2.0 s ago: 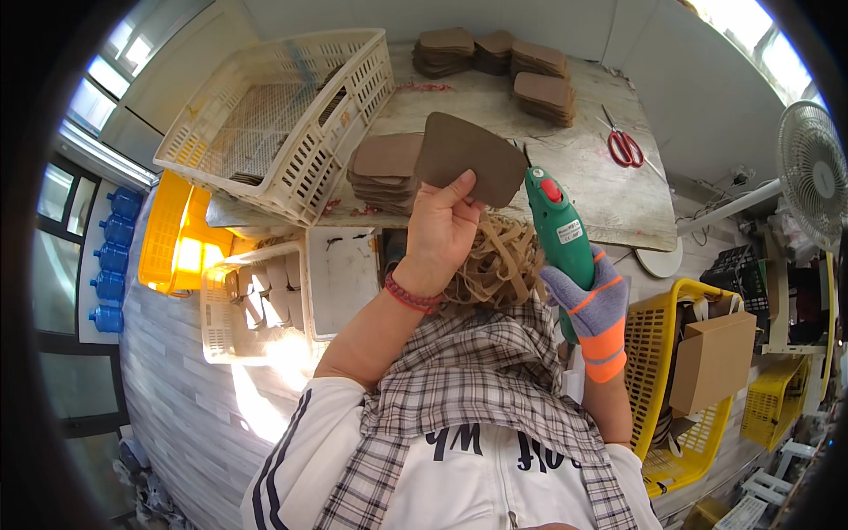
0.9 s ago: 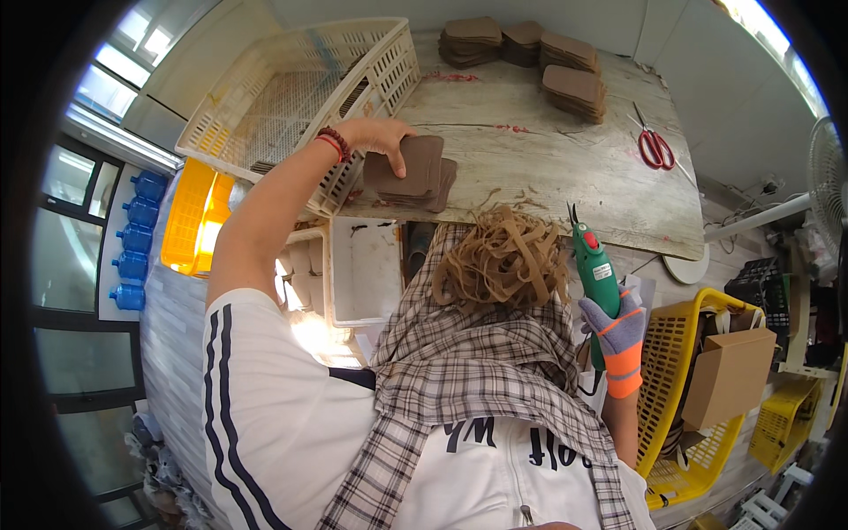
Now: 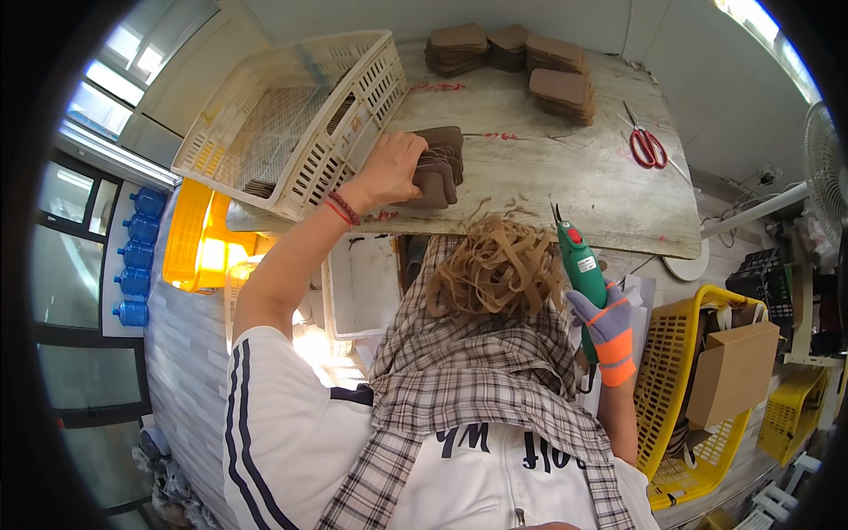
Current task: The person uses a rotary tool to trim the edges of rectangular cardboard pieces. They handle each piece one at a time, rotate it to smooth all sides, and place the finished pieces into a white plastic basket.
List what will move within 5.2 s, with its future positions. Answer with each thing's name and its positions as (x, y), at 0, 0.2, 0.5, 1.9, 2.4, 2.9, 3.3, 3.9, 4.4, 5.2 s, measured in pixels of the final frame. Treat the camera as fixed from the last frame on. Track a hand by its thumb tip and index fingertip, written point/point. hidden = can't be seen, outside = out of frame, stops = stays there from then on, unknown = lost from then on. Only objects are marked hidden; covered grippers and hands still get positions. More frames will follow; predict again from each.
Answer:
green electric cutter: (582, 272) (579, 271) (578, 266) (607, 213) (634, 252) (634, 254) (628, 257) (632, 260) (628, 262) (609, 272)
stack of trimmed cardboard pieces: (428, 180) (431, 184) (433, 182) (253, 103) (252, 159) (259, 169) (260, 170) stops
left hand: (418, 193)/(425, 150) (424, 202)/(431, 154) (423, 200)/(440, 156) (305, 120)/(300, 66) (252, 162)/(266, 139) (251, 174)/(276, 150) (256, 171)/(282, 157) (269, 144)/(257, 148) (278, 155)/(277, 163) (431, 167)/(428, 136)
right hand: (570, 294)/(583, 286) (569, 294)/(582, 285) (568, 288)/(582, 278) (598, 227)/(606, 228) (625, 265)/(631, 269) (626, 267)/(633, 271) (621, 271)/(627, 274) (624, 275)/(630, 279) (621, 276)/(627, 282) (597, 288)/(607, 284)

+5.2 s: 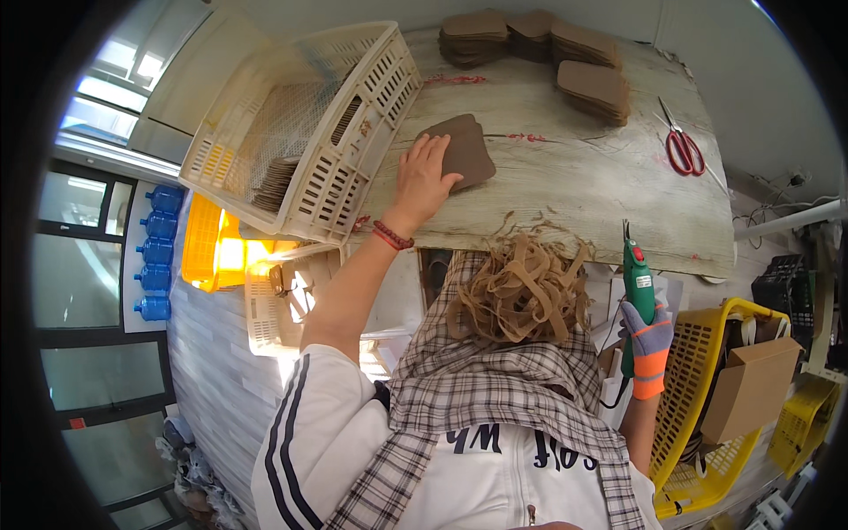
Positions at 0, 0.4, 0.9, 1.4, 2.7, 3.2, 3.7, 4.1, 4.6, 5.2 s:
green electric cutter: (639, 289) (622, 295) (623, 297) (620, 294) (531, 193) (589, 189) (656, 274) (646, 275) (645, 281) (655, 295)
stack of trimmed cardboard pieces: (458, 151) (457, 150) (449, 145) (460, 167) (471, 169) (423, 118) (300, 130) (303, 147) (302, 155) (303, 155)
left hand: (454, 172)/(449, 138) (439, 174)/(437, 163) (443, 150)/(446, 109) (455, 177)/(447, 136) (474, 191)/(460, 157) (409, 137)/(408, 102) (289, 131)/(301, 113) (288, 148)/(306, 130) (284, 157)/(311, 139) (303, 136)/(299, 146)
right hand: (625, 306)/(636, 301) (609, 312)/(622, 303) (610, 315)/(623, 306) (608, 312)/(620, 304) (520, 213)/(549, 204) (576, 215)/(594, 207) (645, 290)/(653, 291) (636, 295)/(646, 295) (633, 299)/(644, 295) (642, 308)/(651, 307)

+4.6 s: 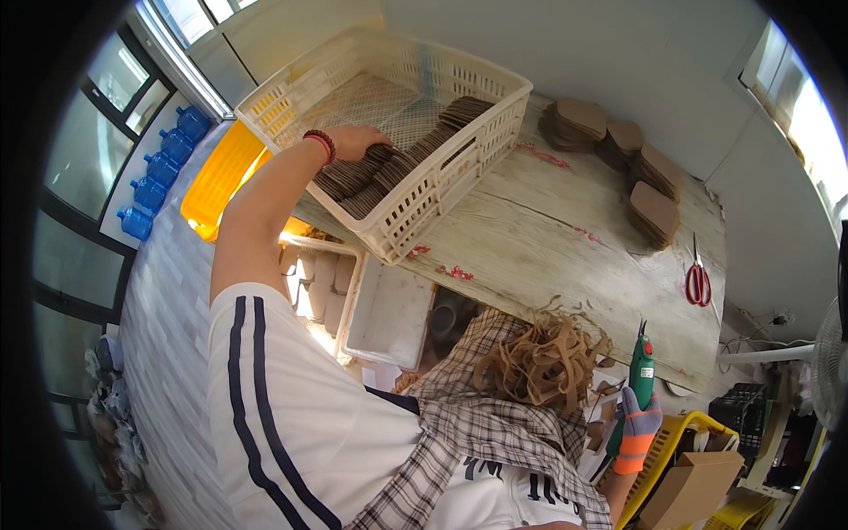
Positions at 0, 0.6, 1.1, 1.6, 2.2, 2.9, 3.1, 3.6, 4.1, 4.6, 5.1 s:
green electric cutter: (640, 378) (642, 390) (642, 383) (638, 386) (636, 391) (636, 399) (634, 401) (620, 378) (619, 367) (628, 367) (632, 381)
stack of untrimmed cardboard pieces: (653, 215) (653, 215) (653, 215) (653, 215) (653, 215) (646, 249) (641, 263) (654, 286) (674, 339) stops
brown cardboard piece: hidden hidden hidden hidden hidden hidden hidden hidden (614, 255) (596, 249) (619, 277)
left hand: (356, 149)/(389, 145) (377, 137)/(366, 144) (374, 127)/(363, 134) (381, 127)/(368, 136) (635, 154)/(644, 151) (632, 244)/(638, 225) (621, 256)/(621, 236) (593, 254)/(589, 225) (598, 251)/(589, 234) (586, 245)/(577, 233) (611, 288)/(605, 259)
right hand: (628, 390)/(636, 389) (630, 398)/(636, 399) (630, 392)/(634, 394) (623, 397)/(633, 394) (623, 400)/(630, 399) (623, 409)/(630, 407) (620, 411)/(627, 410) (605, 392)/(616, 388) (602, 382)/(616, 376) (613, 382)/(622, 376) (616, 400)/(621, 391)

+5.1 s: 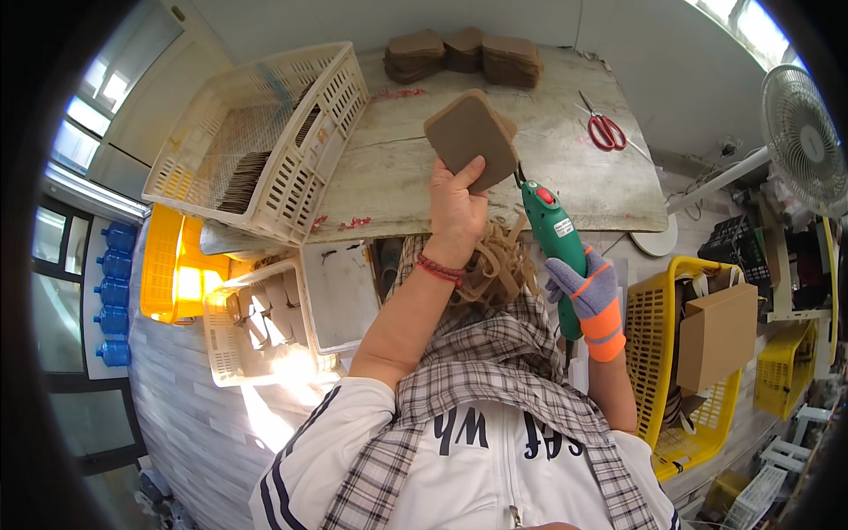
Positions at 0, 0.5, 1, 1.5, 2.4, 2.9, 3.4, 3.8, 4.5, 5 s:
green electric cutter: (558, 237) (568, 233) (583, 253) (564, 267) (552, 271) (538, 265) (554, 256) (557, 262) (556, 241) (559, 238)
brown cardboard piece: (470, 140) (503, 174) (503, 198) (492, 231) (469, 227) (476, 252) (379, 192) stops
brown cardboard piece: hidden hidden hidden hidden hidden hidden hidden (484, 133) (465, 132) (478, 139)
left hand: (479, 158)/(462, 138) (509, 193)/(497, 165) (490, 214)/(495, 181) (474, 243)/(493, 213) (453, 214)/(454, 196) (467, 240)/(482, 195) (375, 172)/(368, 153) (481, 150)/(456, 135) (466, 137)/(458, 127) (479, 153)/(472, 136)
right hand: (547, 262)/(556, 254) (558, 259)/(565, 250) (575, 281)/(583, 265) (554, 294)/(565, 273) (547, 299)/(554, 278) (531, 295)/(542, 273) (548, 283)/(556, 268) (547, 285)/(557, 276) (546, 261)/(555, 257) (548, 263)/(555, 256)

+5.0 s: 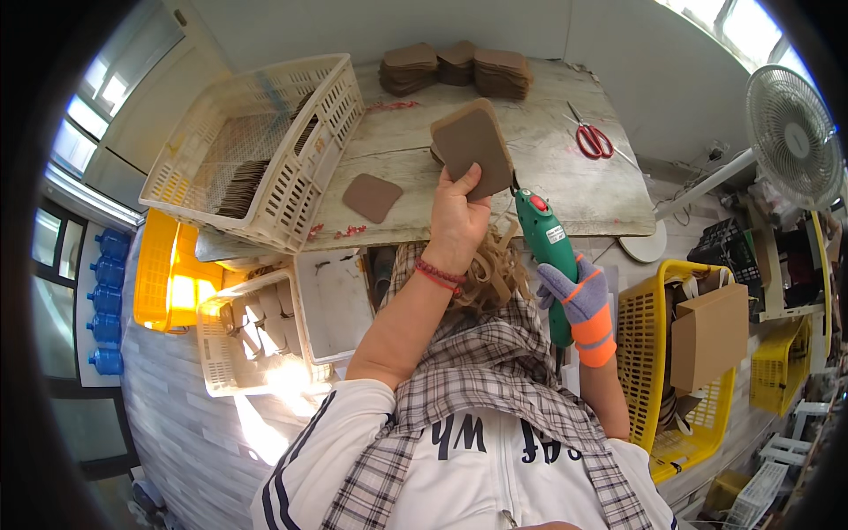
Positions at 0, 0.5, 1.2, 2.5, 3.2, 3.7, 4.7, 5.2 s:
green electric cutter: (550, 244) (564, 236) (556, 271) (525, 275) (552, 271) (569, 285) (575, 281) (571, 279)
brown cardboard piece: (472, 150) (497, 188) (468, 220) (450, 247) (366, 187) stops
bundle of brown trimming scraps: (490, 276) (490, 276) (490, 276) (490, 276) (490, 276) (470, 270) (317, 291) (335, 305)
left hand: (473, 163)/(465, 147) (498, 202)/(492, 179) (456, 232)/(467, 205) (448, 239)/(455, 201) (359, 179)/(350, 161) (462, 285)/(499, 256) (324, 297)/(295, 290) (357, 247)/(357, 247)
right hand: (539, 268)/(546, 261) (552, 262)/(559, 252) (550, 299)/(559, 279) (524, 304)/(533, 287) (548, 296)/(554, 284) (563, 305)/(569, 295) (573, 296)/(575, 296) (565, 298)/(570, 293)

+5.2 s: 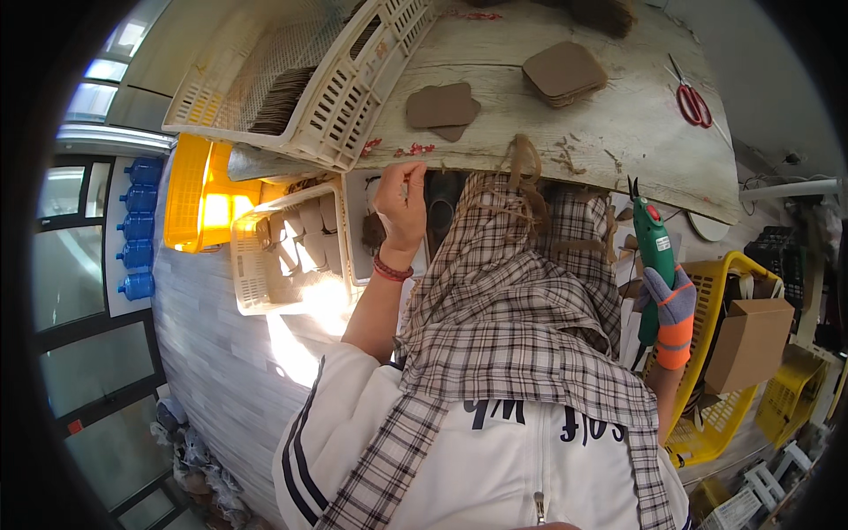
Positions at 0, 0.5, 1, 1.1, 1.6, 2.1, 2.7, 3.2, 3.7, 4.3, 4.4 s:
green electric cutter: (656, 252) (674, 245) (705, 243) (708, 239) (709, 228) (661, 210) (625, 214) (633, 189) (639, 191) (654, 189) (656, 189)
brown cardboard piece: hidden hidden hidden hidden hidden hidden (567, 71) (550, 51) (564, 59) (586, 96) (588, 100)
left hand: (421, 170)/(421, 169) (448, 230)/(449, 224) (430, 242)/(428, 241) (427, 244)/(425, 244) (421, 245)/(419, 247) (494, 121)/(490, 100) (549, 81)/(537, 55) (549, 68)/(542, 53) (559, 76)/(551, 62) (587, 116)/(577, 91) (589, 120)/(578, 94)
right hand: (647, 272)/(651, 266) (670, 271)/(670, 268) (700, 257)/(699, 254) (703, 253)/(702, 252) (702, 245)/(702, 243) (650, 227)/(657, 219) (612, 231)/(624, 224) (623, 213)/(630, 202) (628, 218)/(634, 206) (641, 213)/(646, 204) (642, 213)/(647, 203)

